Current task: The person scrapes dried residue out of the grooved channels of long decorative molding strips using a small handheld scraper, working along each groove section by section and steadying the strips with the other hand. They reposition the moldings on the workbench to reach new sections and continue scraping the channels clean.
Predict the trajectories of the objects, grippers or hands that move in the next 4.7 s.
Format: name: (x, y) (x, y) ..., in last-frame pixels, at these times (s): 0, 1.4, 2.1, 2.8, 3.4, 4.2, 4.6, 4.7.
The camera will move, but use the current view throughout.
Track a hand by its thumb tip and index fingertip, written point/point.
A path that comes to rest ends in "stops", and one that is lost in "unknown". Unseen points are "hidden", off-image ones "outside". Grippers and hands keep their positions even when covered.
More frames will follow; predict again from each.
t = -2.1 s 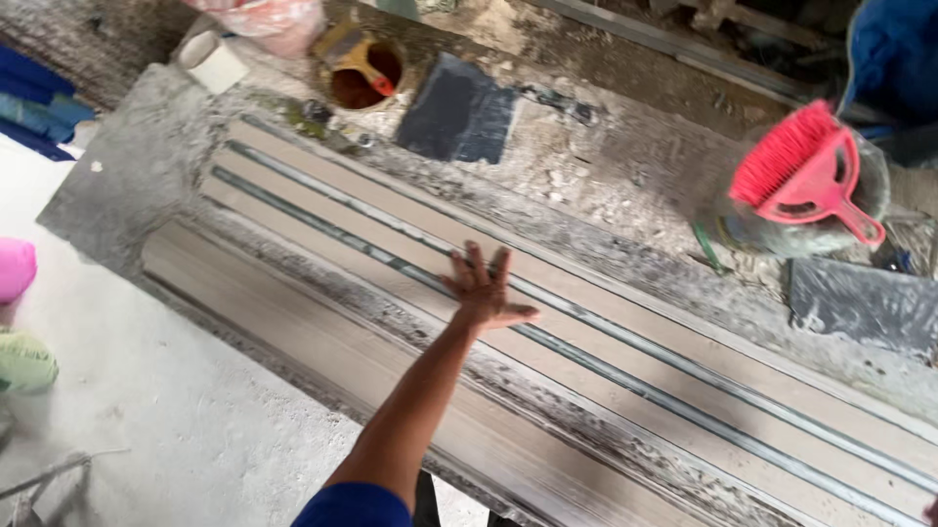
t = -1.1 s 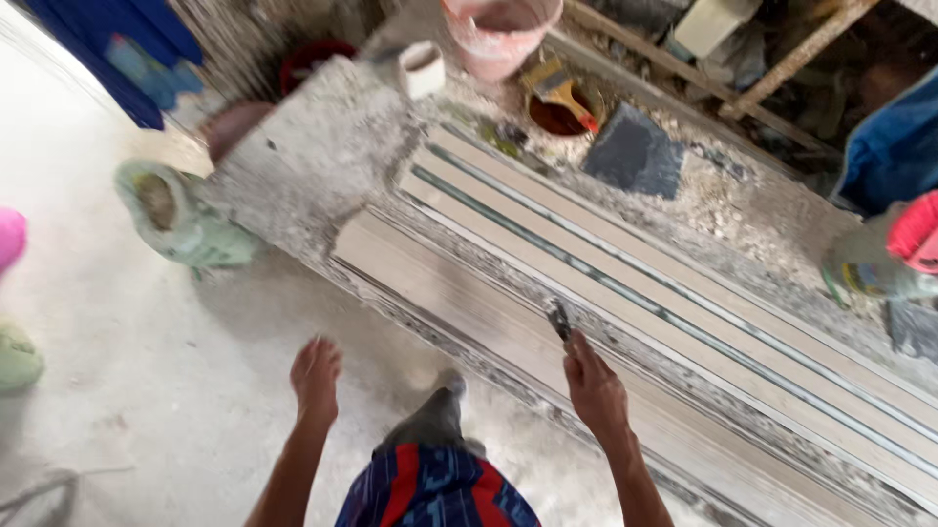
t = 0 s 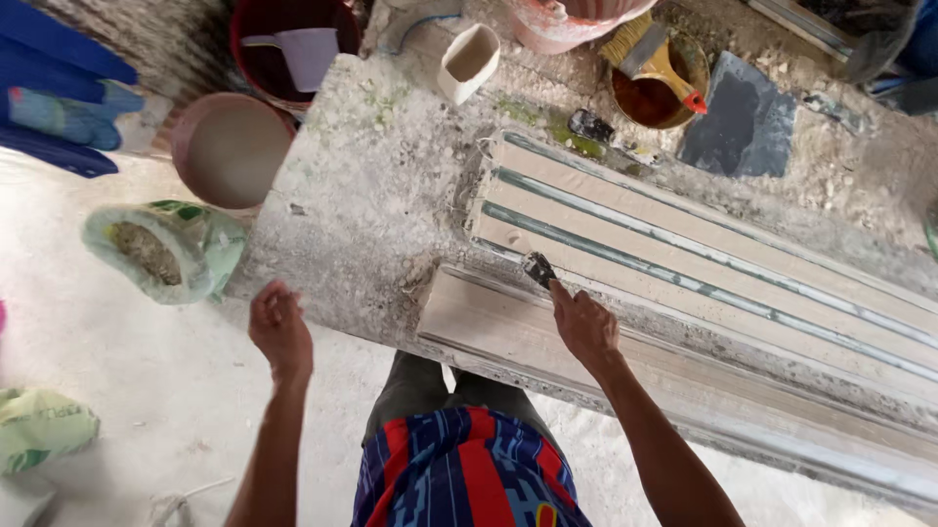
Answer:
small metal scraper with dark handle: (542, 272) (466, 228) (286, 244) (281, 233) (429, 301) (476, 358) (474, 334) (464, 330)
left hand: (291, 297)/(284, 288) (272, 346)/(264, 334) (183, 308)/(184, 299) (174, 274)/(172, 267) (290, 239)/(277, 209) (377, 193)/(372, 196) (109, 203)/(103, 210) (54, 222)/(51, 223)
right hand: (548, 291)/(546, 272) (480, 266)/(472, 239) (304, 266)/(308, 246) (282, 274)/(298, 259) (424, 327)/(438, 307) (462, 384)/(481, 365) (460, 360)/(479, 341) (451, 357)/(471, 337)

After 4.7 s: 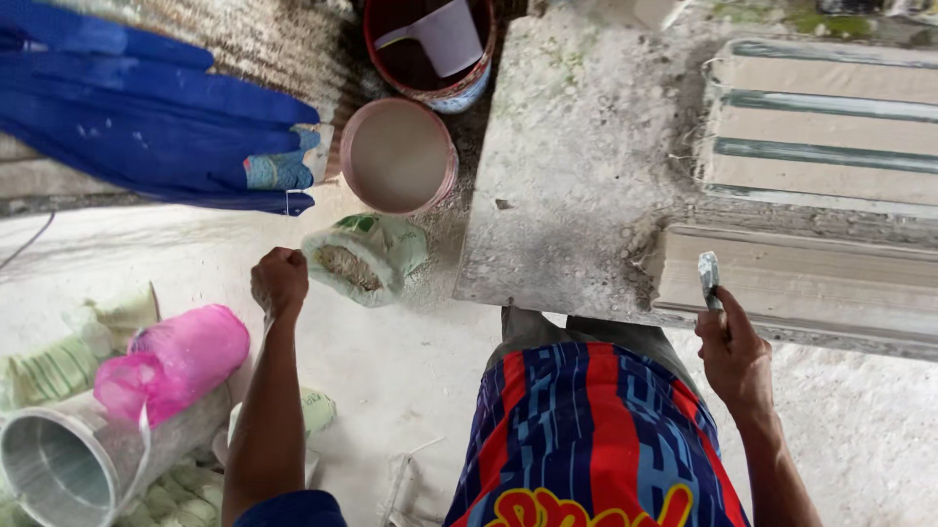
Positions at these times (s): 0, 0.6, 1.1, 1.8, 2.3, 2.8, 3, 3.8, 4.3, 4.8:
small metal scraper with dark handle: (711, 284) (720, 292) (678, 233) (653, 230) (648, 223) (639, 217) (655, 195) (638, 238) (670, 200) (653, 184)
left hand: (299, 254)/(296, 255) (468, 201)/(464, 192) (661, 177)/(637, 167) (677, 185)/(658, 181) (674, 186)/(662, 188) (677, 183)/(657, 176) (669, 183)/(652, 183) (652, 180)/(635, 186) (649, 222)/(621, 233) (653, 159)/(625, 169)
right hand: (705, 317)/(719, 291) (711, 318)/(729, 291) (673, 256)/(678, 231) (641, 261)/(655, 232) (635, 252)/(648, 220) (623, 237)/(641, 209) (637, 232)/(649, 202) (637, 249)/(637, 229) (667, 208)/(661, 188) (639, 217)/(645, 191)

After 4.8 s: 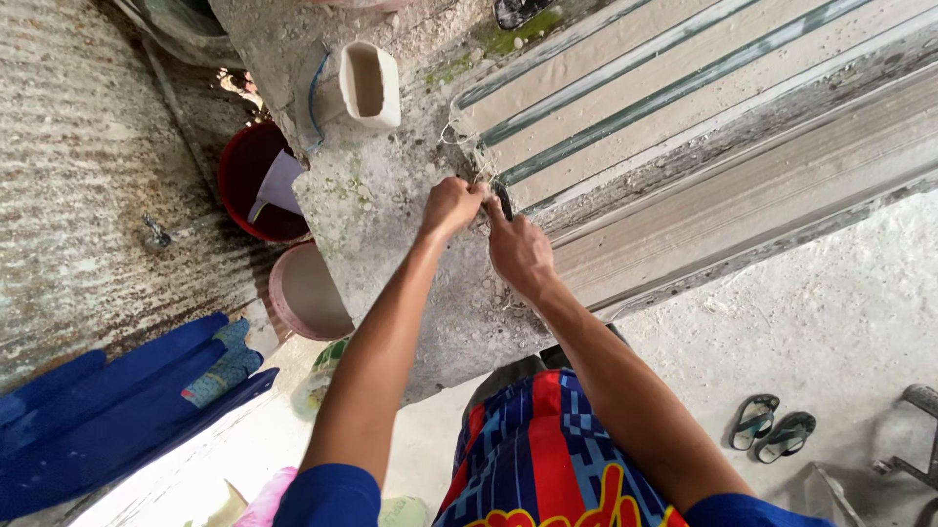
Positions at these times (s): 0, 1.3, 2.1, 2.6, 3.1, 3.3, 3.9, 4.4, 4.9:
small metal scraper with dark handle: (500, 198) (493, 175) (484, 175) (478, 167) (475, 160) (477, 168) (479, 163) (476, 154) (474, 144)
left hand: (485, 180)/(474, 197) (505, 159)/(496, 142) (449, 132)/(430, 133) (474, 110)/(475, 118) (471, 112)/(473, 112) (469, 112)/(472, 110) (485, 119)/(476, 109) (467, 113)/(471, 109) (477, 124)/(467, 109)
right hand: (505, 233)/(500, 205) (480, 204)/(480, 177) (478, 197)/(474, 169) (476, 192)/(469, 165) (471, 188)/(465, 152) (474, 187)/(468, 156) (468, 184)/(465, 163) (451, 179)/(457, 167) (469, 170)/(464, 151)

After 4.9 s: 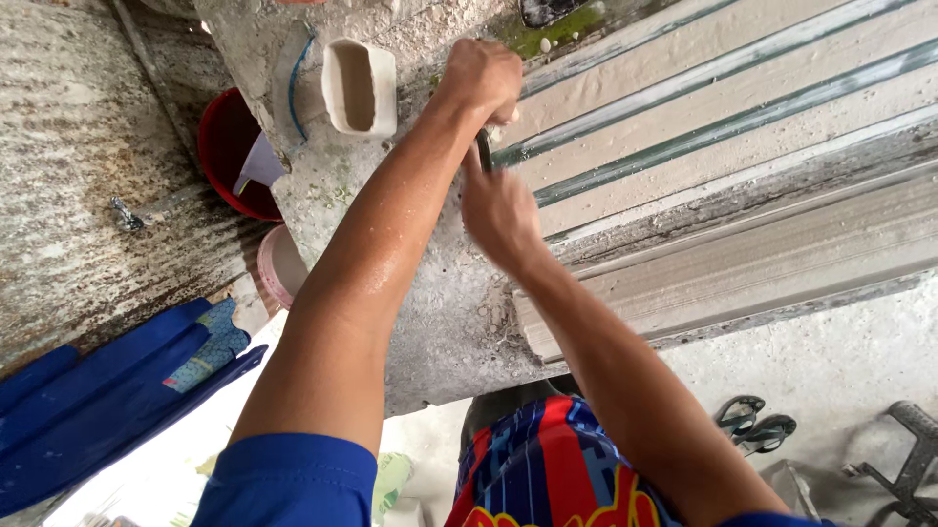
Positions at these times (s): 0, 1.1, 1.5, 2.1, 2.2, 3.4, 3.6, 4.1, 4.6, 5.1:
small metal scraper with dark handle: (482, 149) (585, 189) (585, 235) (574, 232) (571, 233) (596, 285) (644, 328) (585, 324) (661, 194) (501, 235)
left hand: (488, 121)/(477, 104) (495, 158)/(463, 142) (501, 191)/(494, 205) (556, 170)/(530, 198) (557, 169)/(529, 198) (483, 210)/(482, 210) (416, 289)/(371, 252) (385, 354)/(342, 336) (419, 403)/(383, 401) (523, 433)/(487, 436)
right hand: (474, 181)/(470, 156) (585, 213)/(588, 174) (587, 259)/(578, 232) (583, 256)/(564, 238) (581, 256)/(564, 237) (603, 316)/(601, 275) (637, 356)/(644, 317) (599, 352)/(597, 314) (676, 202)/(664, 180) (524, 233)/(509, 221)

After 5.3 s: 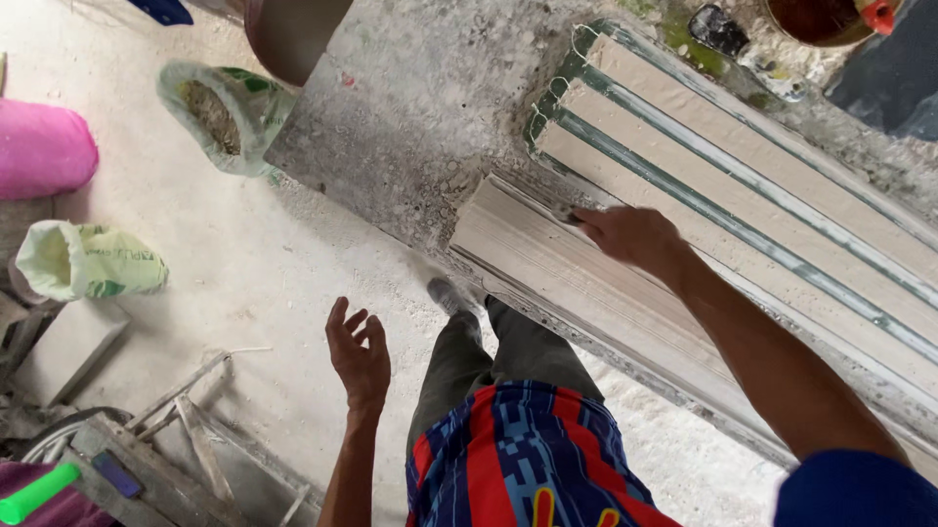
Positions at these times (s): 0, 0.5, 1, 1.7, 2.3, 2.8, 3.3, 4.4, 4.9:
small metal scraper with dark handle: (572, 217) (501, 182) (641, 255) (822, 369) outside outside outside outside outside
left hand: (374, 322)/(345, 301) (423, 307)/(394, 282) (528, 361)/(500, 335) (670, 463)/(642, 437) outside outside outside outside outside
right hand: (573, 221)/(562, 207) (505, 195)/(511, 188) (644, 265)/(639, 256) (825, 385)/(815, 369) outside outside outside outside outside

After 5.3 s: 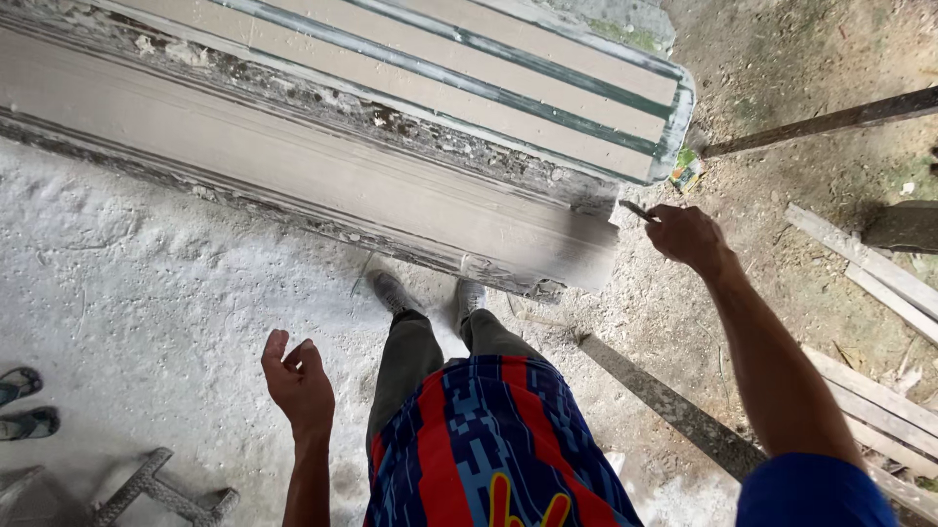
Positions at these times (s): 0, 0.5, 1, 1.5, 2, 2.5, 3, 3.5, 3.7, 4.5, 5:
small metal scraper with dark handle: (639, 212) (640, 229) (618, 206) (584, 175) (512, 145) (392, 92) (187, 11) (176, 8) (209, 23) (132, 16) outside
left hand: (308, 345)/(278, 332) (304, 348)/(274, 336) (303, 346)/(273, 334) (307, 356)/(276, 345) (313, 320)/(284, 307) (213, 220)/(189, 197) (61, 222)/(26, 209) outside outside outside outside
right hand: (655, 226)/(655, 225) (650, 251)/(644, 242) (633, 225)/(630, 219) (592, 184)/(608, 192) (525, 158)/(534, 149) (406, 106)/(423, 113) (205, 31)/(224, 25) (175, 7)/(201, 9) (219, 38)/(239, 39) (123, 23)/(151, 31) outside

